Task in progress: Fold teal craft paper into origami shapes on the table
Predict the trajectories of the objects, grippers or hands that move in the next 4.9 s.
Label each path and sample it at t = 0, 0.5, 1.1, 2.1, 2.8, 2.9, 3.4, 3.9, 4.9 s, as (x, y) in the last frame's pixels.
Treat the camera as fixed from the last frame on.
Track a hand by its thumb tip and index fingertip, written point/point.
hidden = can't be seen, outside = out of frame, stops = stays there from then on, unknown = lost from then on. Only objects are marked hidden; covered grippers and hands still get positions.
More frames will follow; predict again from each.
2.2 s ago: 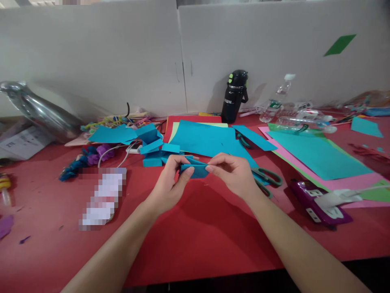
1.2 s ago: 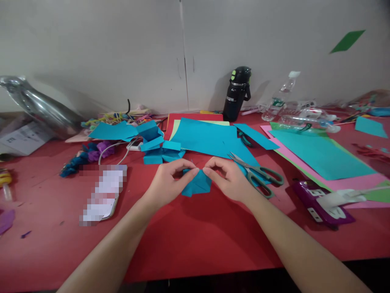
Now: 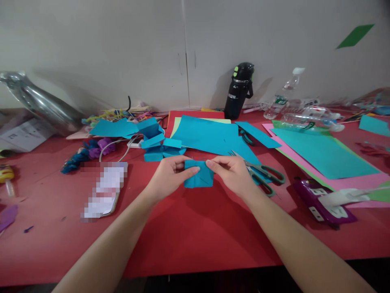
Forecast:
small folded teal origami piece: (199, 174) (201, 165) (196, 176) (196, 176) (194, 180) (194, 181) (200, 187) (200, 187) (194, 174)
left hand: (200, 168)/(195, 171) (197, 165)/(189, 173) (193, 164)/(194, 165) (198, 169)/(195, 167) (199, 172)/(194, 177) (198, 169)/(191, 178) (198, 172)/(195, 182) (198, 173)/(198, 175) (201, 176)/(194, 172)
right hand: (206, 161)/(207, 170) (212, 154)/(212, 165) (199, 171)/(200, 177) (201, 169)/(202, 173) (198, 178)/(212, 185) (198, 178)/(212, 185) (201, 170)/(208, 179) (201, 170)/(204, 178) (204, 163)/(213, 177)

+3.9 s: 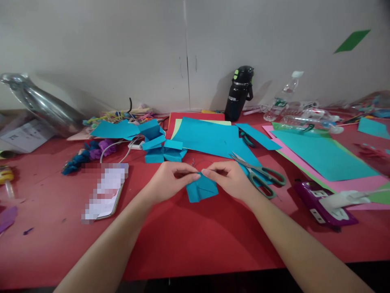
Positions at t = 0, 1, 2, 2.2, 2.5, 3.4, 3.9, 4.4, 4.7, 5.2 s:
small folded teal origami piece: (202, 189) (195, 175) (193, 163) (198, 164) (203, 162) (199, 165) (198, 171) (204, 168) (203, 173) (200, 174)
left hand: (200, 175)/(199, 177) (203, 178)/(196, 174) (195, 159)/(186, 156) (196, 160)/(193, 160) (197, 165)/(204, 162) (192, 169)/(191, 153) (188, 169)/(195, 158) (196, 166)/(197, 167) (193, 172)/(196, 158) (196, 175)/(195, 154)
right hand: (203, 172)/(205, 179) (206, 164)/(215, 179) (200, 175)/(197, 171) (204, 167)/(201, 172) (211, 162)/(210, 168) (207, 166)/(200, 157) (204, 172)/(195, 159) (209, 165)/(204, 148) (207, 172)/(204, 150) (208, 171)/(196, 162)

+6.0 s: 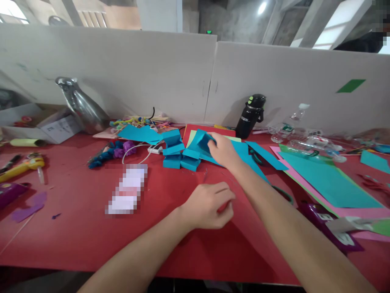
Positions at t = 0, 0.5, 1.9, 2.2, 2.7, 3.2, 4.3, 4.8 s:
small folded teal origami piece: (202, 144) (204, 144) (172, 127) (169, 120) (174, 135) (173, 135) (161, 171) (161, 171)
gray and teal scissors: (282, 194) (282, 194) (282, 194) (282, 194) (282, 194) (282, 194) (282, 194) (265, 188)
left hand: (227, 203)/(234, 203) (229, 208)/(234, 209) (226, 207)/(233, 207) (228, 208)/(232, 206) (226, 206)/(231, 204) (226, 206)/(231, 204) (223, 202)/(228, 203) (210, 190)/(213, 192)
right hand: (210, 141)/(203, 135) (215, 146)/(214, 140) (185, 130)/(179, 132) (183, 125)/(177, 126) (185, 135)/(180, 137) (185, 135)/(181, 138) (222, 148)/(219, 148) (257, 181)/(261, 178)

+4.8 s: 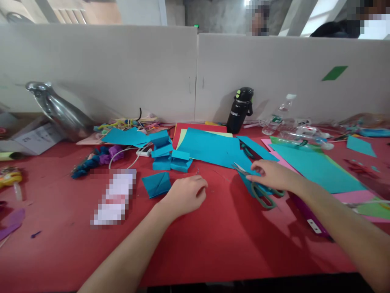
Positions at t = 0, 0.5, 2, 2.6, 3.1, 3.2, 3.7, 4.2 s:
large teal paper sheet: (211, 147) (211, 147) (212, 141) (231, 105) (219, 103) (195, 95) (133, 98) (135, 97)
gray and teal scissors: (256, 183) (258, 182) (270, 173) (272, 174) (261, 209) (261, 207) (242, 226) (239, 204)
left hand: (201, 190)/(205, 192) (178, 181)/(177, 185) (218, 156)/(219, 158) (215, 107)/(219, 103) (185, 121)/(179, 121) (170, 123)/(163, 124) (128, 132)/(127, 129) (134, 131)/(130, 136)
right hand: (248, 176)/(252, 173) (261, 193)/(263, 186) (263, 180)/(265, 178) (263, 180)/(266, 179) (256, 214)/(254, 204) (257, 212)/(257, 204) (255, 236)/(248, 223) (245, 213)/(244, 206)

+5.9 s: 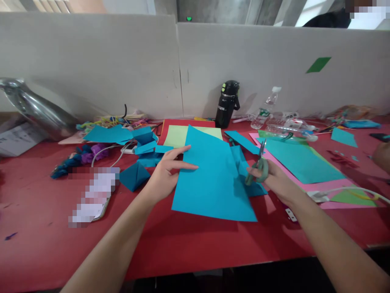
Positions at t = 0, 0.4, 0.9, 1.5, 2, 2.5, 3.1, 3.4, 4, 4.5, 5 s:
large teal paper sheet: (210, 179) (202, 178) (201, 183) (229, 170) (219, 177) (222, 180) (217, 196) (226, 206) (219, 221) (220, 210) (220, 214)
gray and teal scissors: (260, 165) (247, 173) (244, 175) hidden hidden (241, 174) stops
left hand: (192, 170)/(198, 169) (177, 159)/(189, 160) (187, 162)/(176, 142) (191, 171)/(186, 147) (195, 167)/(194, 159) (192, 173)/(190, 165) (193, 180)/(193, 172) (202, 184)/(191, 183) (210, 176)/(211, 177) (213, 185)/(214, 170) (213, 190)/(215, 179)
right hand: (247, 165)/(249, 168) (249, 177)/(260, 175) (245, 174)/(250, 177) unknown

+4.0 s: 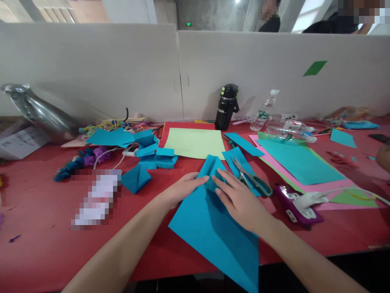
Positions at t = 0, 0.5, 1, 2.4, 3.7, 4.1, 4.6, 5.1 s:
large teal paper sheet: (220, 222) (221, 211) (221, 215) (215, 241) (216, 242) stops
left hand: (211, 178)/(212, 178) (214, 187)/(215, 172) (214, 192)/(216, 181) (226, 211)/(220, 208) (223, 216)/(224, 205) (222, 217)/(223, 202) (221, 217)/(224, 204) (222, 218)/(223, 205)
right hand: (217, 192)/(210, 177) (225, 184)/(229, 160) (231, 179)/(229, 165) (224, 178)/(227, 178) (237, 169)/(239, 176) stops

